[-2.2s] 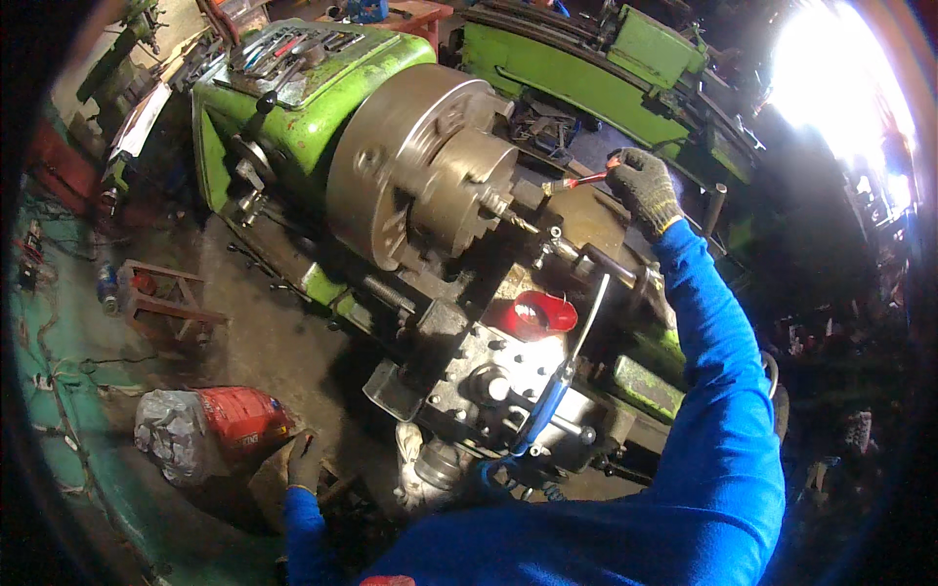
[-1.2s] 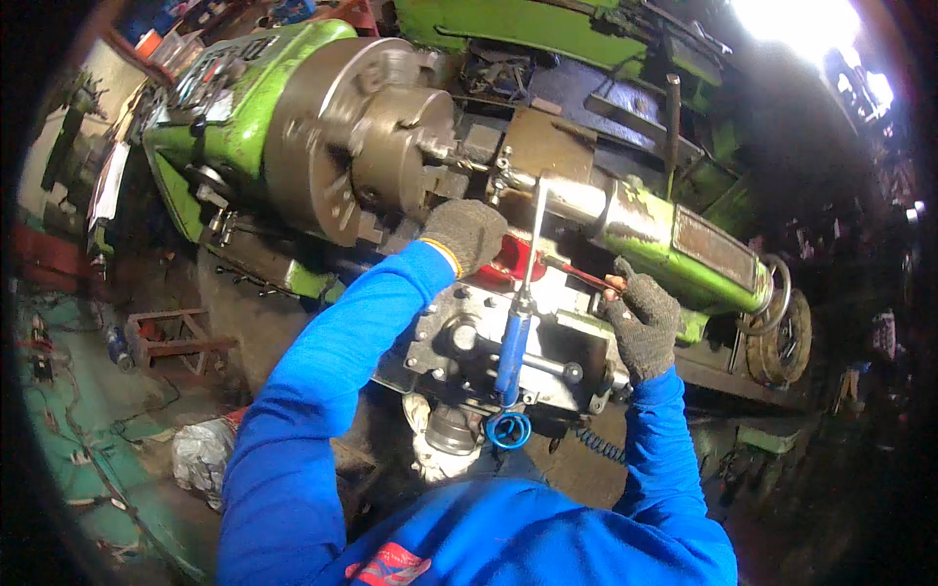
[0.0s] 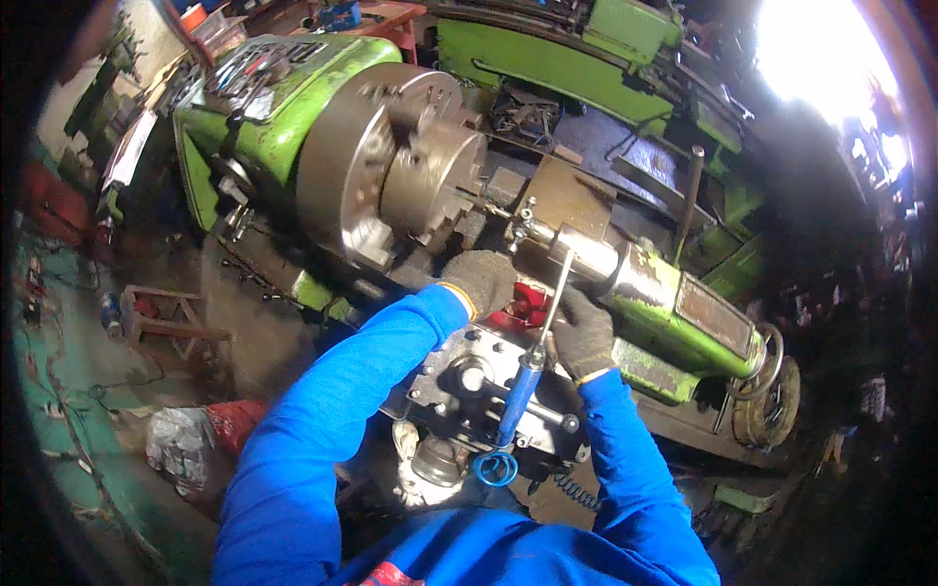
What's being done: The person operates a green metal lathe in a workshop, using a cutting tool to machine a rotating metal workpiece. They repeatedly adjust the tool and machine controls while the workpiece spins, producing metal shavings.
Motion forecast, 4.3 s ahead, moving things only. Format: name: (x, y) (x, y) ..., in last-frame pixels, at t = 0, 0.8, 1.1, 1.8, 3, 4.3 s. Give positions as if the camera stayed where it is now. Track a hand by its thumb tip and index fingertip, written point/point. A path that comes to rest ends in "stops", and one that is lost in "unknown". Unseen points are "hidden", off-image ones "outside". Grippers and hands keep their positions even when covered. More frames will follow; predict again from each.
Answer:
red-handled brush: (529, 264) (517, 199) (520, 199) (520, 196) (549, 200) (644, 381)
left hand: (506, 285)/(497, 283) (341, 426)/(336, 417) (343, 425)/(339, 418) (355, 409)/(350, 405) (334, 308)/(348, 310) (344, 306)/(347, 306)
right hand: (555, 310)/(560, 301) (543, 195)/(541, 187) (543, 208)/(544, 197) (537, 195)/(547, 192) (574, 202)/(573, 199) (674, 413)/(669, 409)

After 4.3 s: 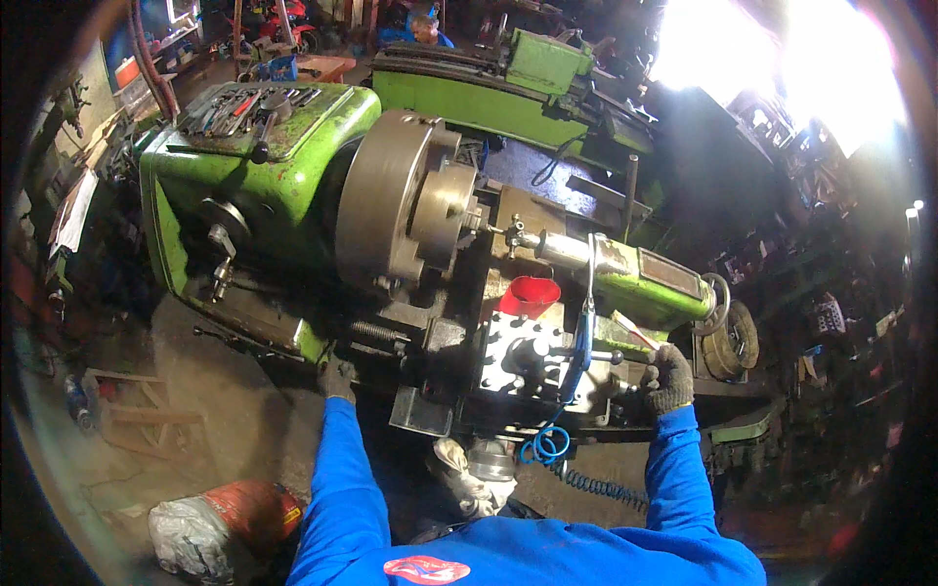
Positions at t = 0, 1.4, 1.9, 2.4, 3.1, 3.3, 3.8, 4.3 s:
red-handled brush: (636, 333) (633, 305) (625, 280) (583, 284) (552, 305) (542, 289) (534, 297) hidden
bent metal lathe control lever: (327, 353) (331, 369) (336, 383) hidden hidden hidden hidden hidden
left hand: (336, 355)/(338, 355) (361, 402)/(339, 384) (360, 419)/(341, 403) (459, 298)/(450, 282) (513, 283)/(503, 284) stops
right hand: (667, 347)/(662, 346) (663, 315)/(655, 310) (650, 285)/(643, 278) (603, 291)/(601, 277) (565, 319)/(562, 293) (551, 316)/(552, 290) (539, 302)/(540, 289) (541, 305)/(543, 295)

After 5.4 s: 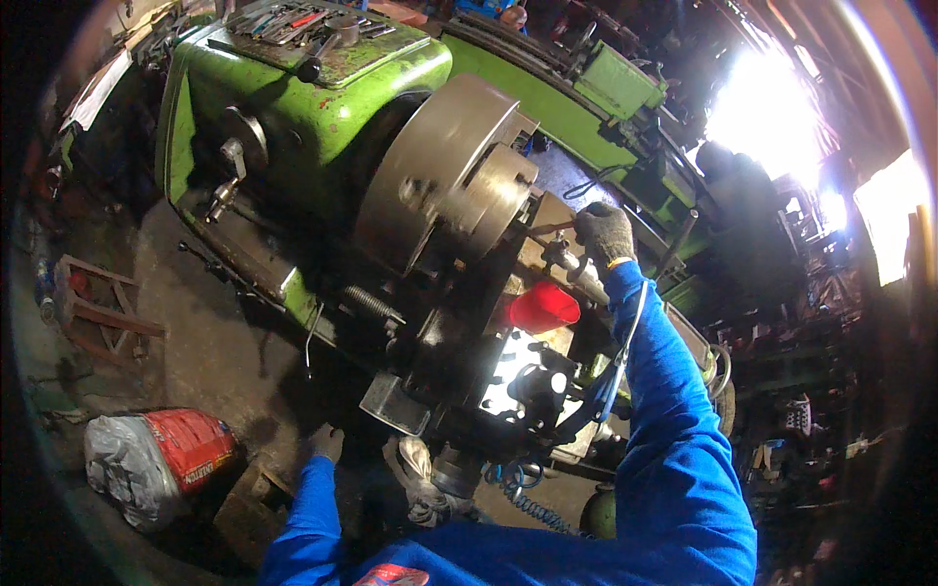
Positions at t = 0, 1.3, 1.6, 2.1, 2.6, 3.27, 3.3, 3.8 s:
red-handled brush: (553, 227) (540, 198) (537, 203) (535, 235) (530, 239) (532, 242) (531, 243) (542, 216)
left hand: (341, 429)/(329, 425) (332, 467)/(322, 466) (334, 466)/(324, 465) (331, 429)/(322, 427) (321, 394)/(311, 392) (318, 388)/(307, 386) (318, 389)/(307, 387) (315, 412)/(303, 410)
right hand: (583, 218)/(579, 224) (541, 194)/(549, 205) (558, 201)/(553, 211) (552, 252)/(543, 241) (544, 270)/(544, 257) (541, 265)/(540, 251) (544, 262)/(543, 250) (558, 204)/(557, 207)

